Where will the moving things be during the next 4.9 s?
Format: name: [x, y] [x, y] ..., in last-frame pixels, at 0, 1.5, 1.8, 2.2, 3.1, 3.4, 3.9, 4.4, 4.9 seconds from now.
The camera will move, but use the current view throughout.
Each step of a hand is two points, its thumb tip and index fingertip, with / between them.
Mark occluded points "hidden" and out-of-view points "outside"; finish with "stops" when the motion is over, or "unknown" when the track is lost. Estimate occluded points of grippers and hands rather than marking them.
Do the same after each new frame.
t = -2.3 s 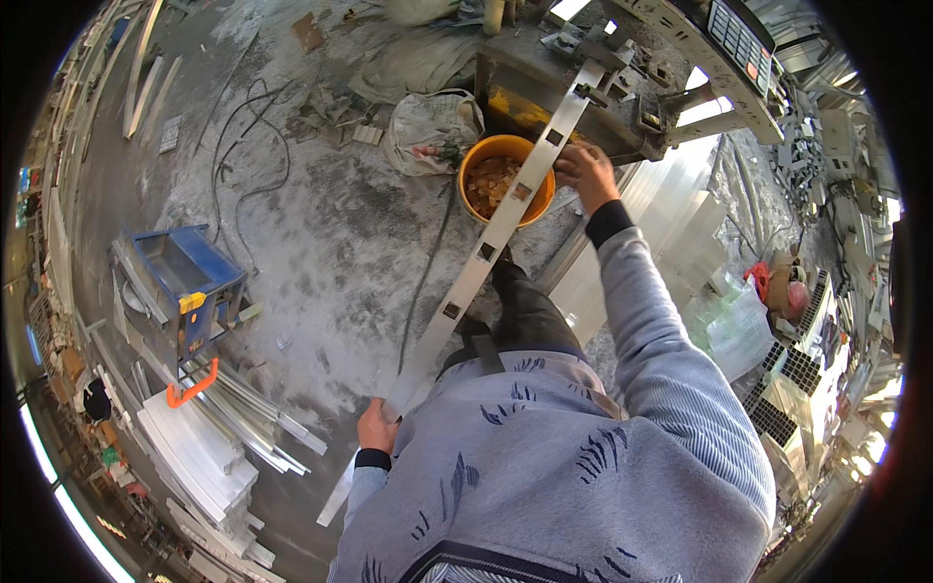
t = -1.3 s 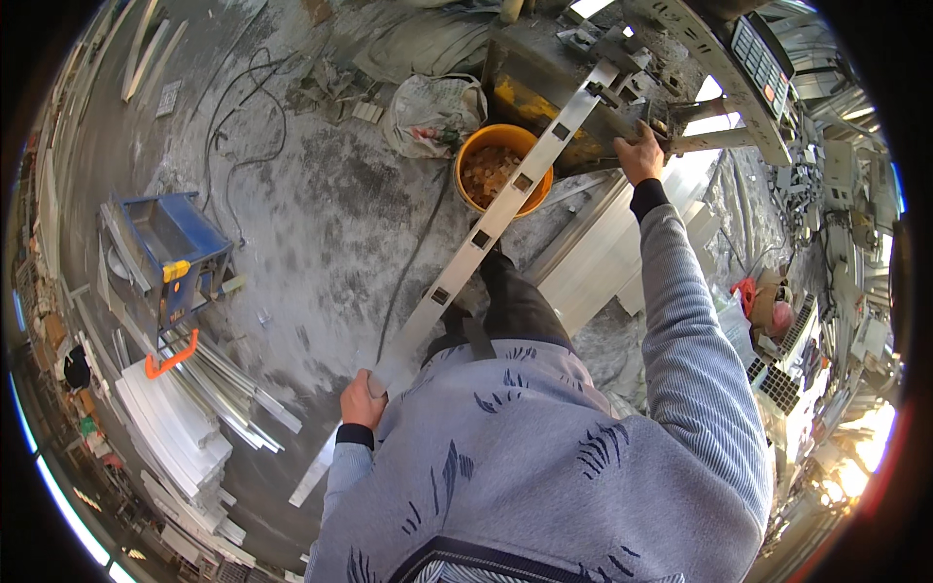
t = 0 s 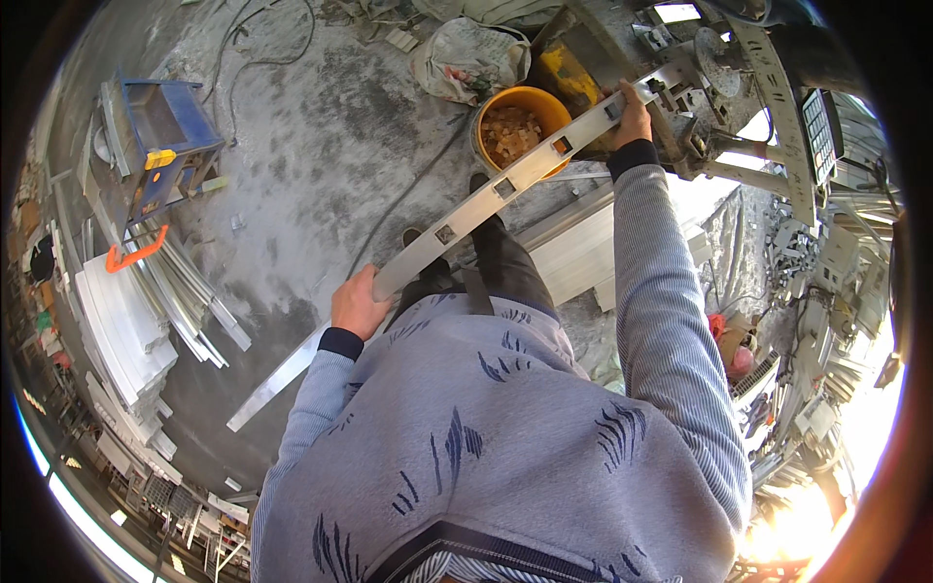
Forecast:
long aluminum tube with square holes: [430, 246] [432, 243] [433, 243] [432, 244] [421, 258] [411, 258] [417, 249] [410, 249] [433, 230]
left hand: [387, 293]/[377, 279] [387, 290]/[377, 277] [389, 290]/[379, 276] [391, 286]/[381, 277] [345, 332]/[334, 320] [330, 336]/[319, 319] [324, 324]/[322, 314] [340, 327]/[328, 313] [350, 325]/[334, 309]
right hand: [622, 82]/[614, 85] [626, 79]/[620, 86] [627, 78]/[623, 85] [625, 79]/[624, 89] [566, 119]/[561, 123] [556, 121]/[551, 124] [563, 116]/[558, 121] [629, 138]/[630, 137] [677, 155]/[696, 142]

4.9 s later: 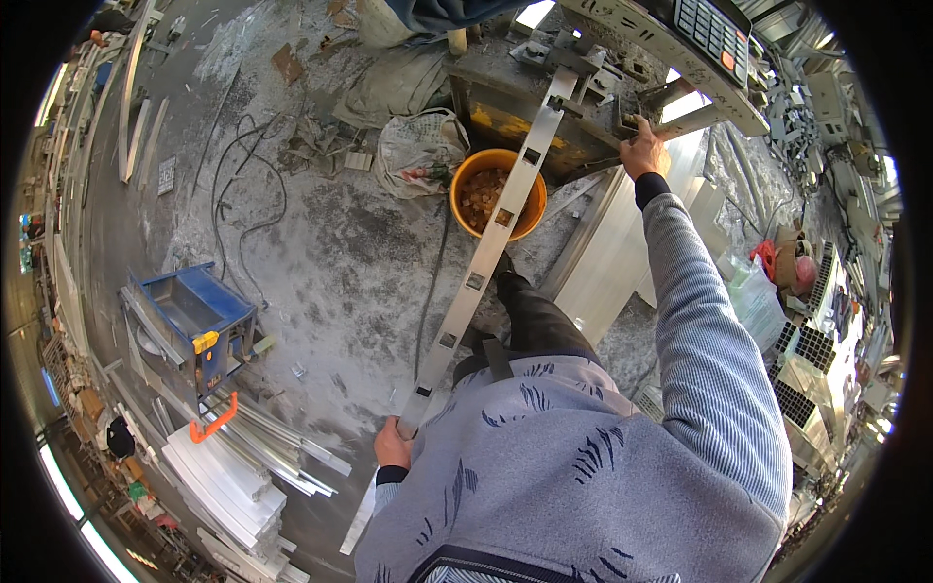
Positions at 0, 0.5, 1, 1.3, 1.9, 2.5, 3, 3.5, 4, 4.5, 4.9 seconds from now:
left hand: [418, 430]/[400, 422] [415, 429]/[401, 422] [414, 426]/[403, 420] [431, 402]/[417, 391] [435, 395]/[422, 384] [438, 395]/[421, 383] [432, 396]/[419, 382] [409, 446]/[398, 440] [411, 438]/[397, 432] stops
right hand: [625, 140]/[635, 114] [619, 150]/[630, 115] [535, 119]/[540, 121] [536, 115]/[531, 120] [535, 114]/[535, 121] [535, 113]/[534, 123] [534, 112]/[531, 120] [495, 190]/[499, 194] [501, 173]/[503, 179] [614, 143]/[628, 127] [621, 144]/[632, 118]

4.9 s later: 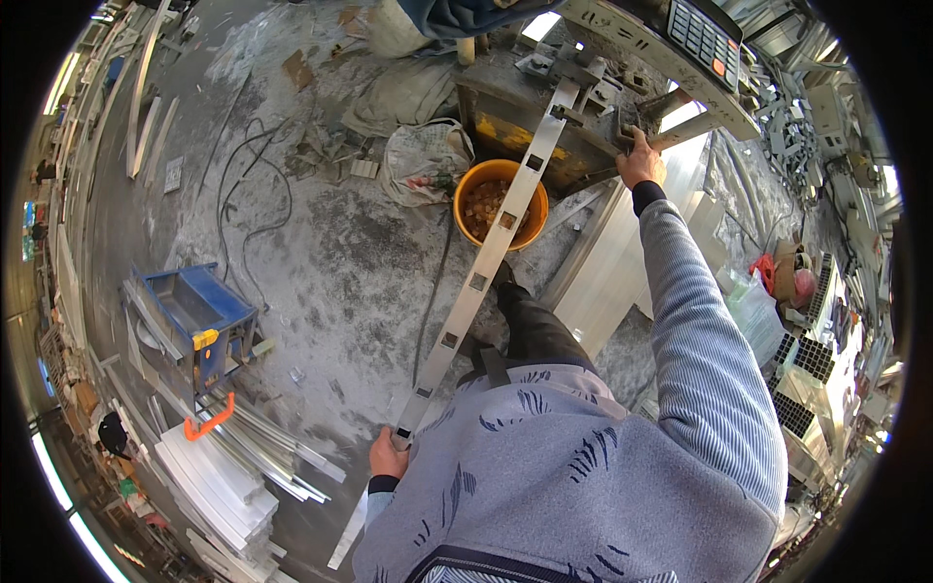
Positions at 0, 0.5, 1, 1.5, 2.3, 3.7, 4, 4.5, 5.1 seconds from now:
long aluminum tube with square holes: [456, 325] [459, 324] [459, 323] [458, 323] [457, 325] [443, 345] [443, 344] [445, 343] [452, 337]
left hand: [406, 441]/[393, 435] [405, 439]/[396, 435] [413, 434]/[401, 424] [418, 422]/[406, 409] [416, 422]/[406, 410] [396, 456]/[385, 446] stops
right hand: [621, 154]/[632, 129] [560, 148]/[576, 136] [533, 125]/[528, 132] [533, 127]/[529, 134] [531, 126]/[528, 131] [519, 173]/[515, 173] [609, 147]/[623, 135] [621, 146]/[631, 125] [603, 154]/[622, 128]

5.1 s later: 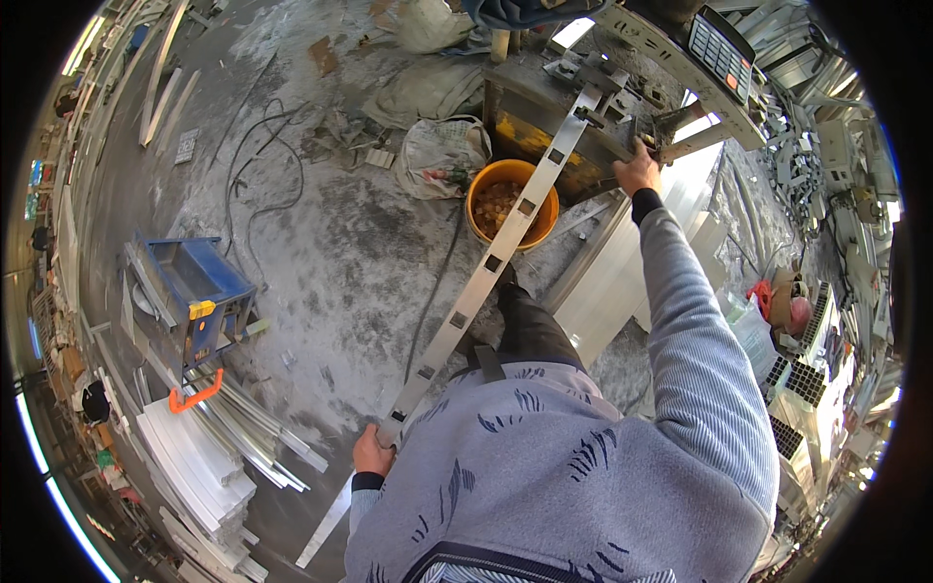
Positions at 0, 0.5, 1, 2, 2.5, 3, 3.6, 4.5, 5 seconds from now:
long aluminum tube with square holes: [455, 326] [456, 326] [456, 326] [455, 328] [434, 360] [409, 320] [436, 273] [532, 33] outside
left hand: [390, 444]/[380, 433] [392, 442]/[381, 431] [392, 444]/[382, 433] [391, 443]/[382, 435] [361, 505]/[350, 490] [367, 486]/[353, 473] [378, 411]/[372, 388] [503, 50]/[484, 55] [386, 200]/[389, 194]
right hand: [618, 161]/[637, 138] [555, 124]/[553, 133] [555, 126]/[552, 133] [554, 125]/[553, 132] [479, 238]/[482, 234] [461, 236]/[460, 177] [520, 19]/[554, 19] [417, 247]/[412, 246] [511, 13]/[504, 24]

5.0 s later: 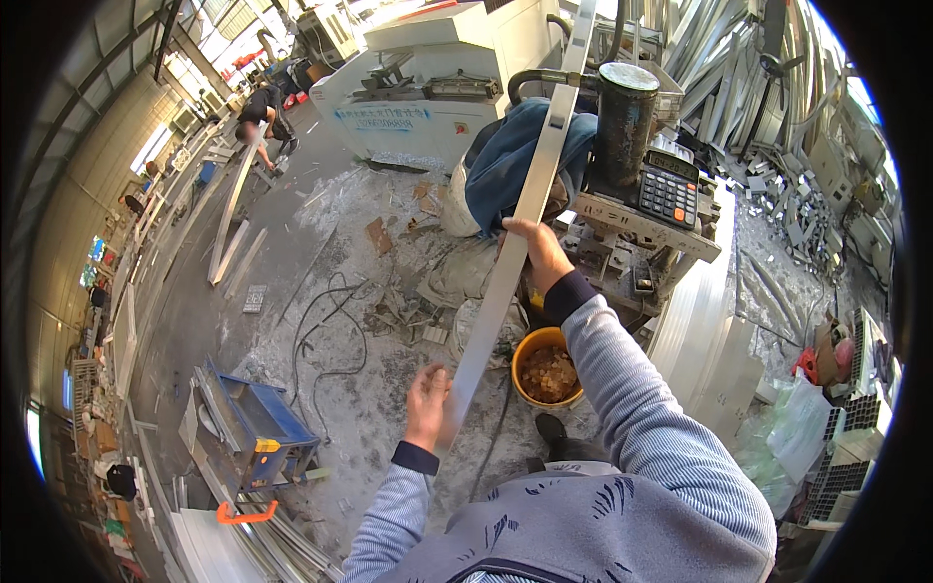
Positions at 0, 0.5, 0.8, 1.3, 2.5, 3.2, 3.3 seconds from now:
long aluminum tube with square holes: [535, 197] [516, 284] [491, 358] [470, 438] [386, 375] [189, 480] [186, 485]
left hand: [440, 372]/[443, 367] [500, 395]/[473, 373] [449, 489]/[432, 474] [419, 576]/[404, 570] [429, 572]/[424, 566] [273, 501]/[273, 493] [266, 501]/[266, 493]
right hand: [510, 223]/[509, 229] [448, 480]/[431, 461] [485, 451]/[482, 442] [486, 386]/[477, 359] [379, 405]/[381, 373] [454, 467]/[447, 449] [456, 469]/[448, 449]

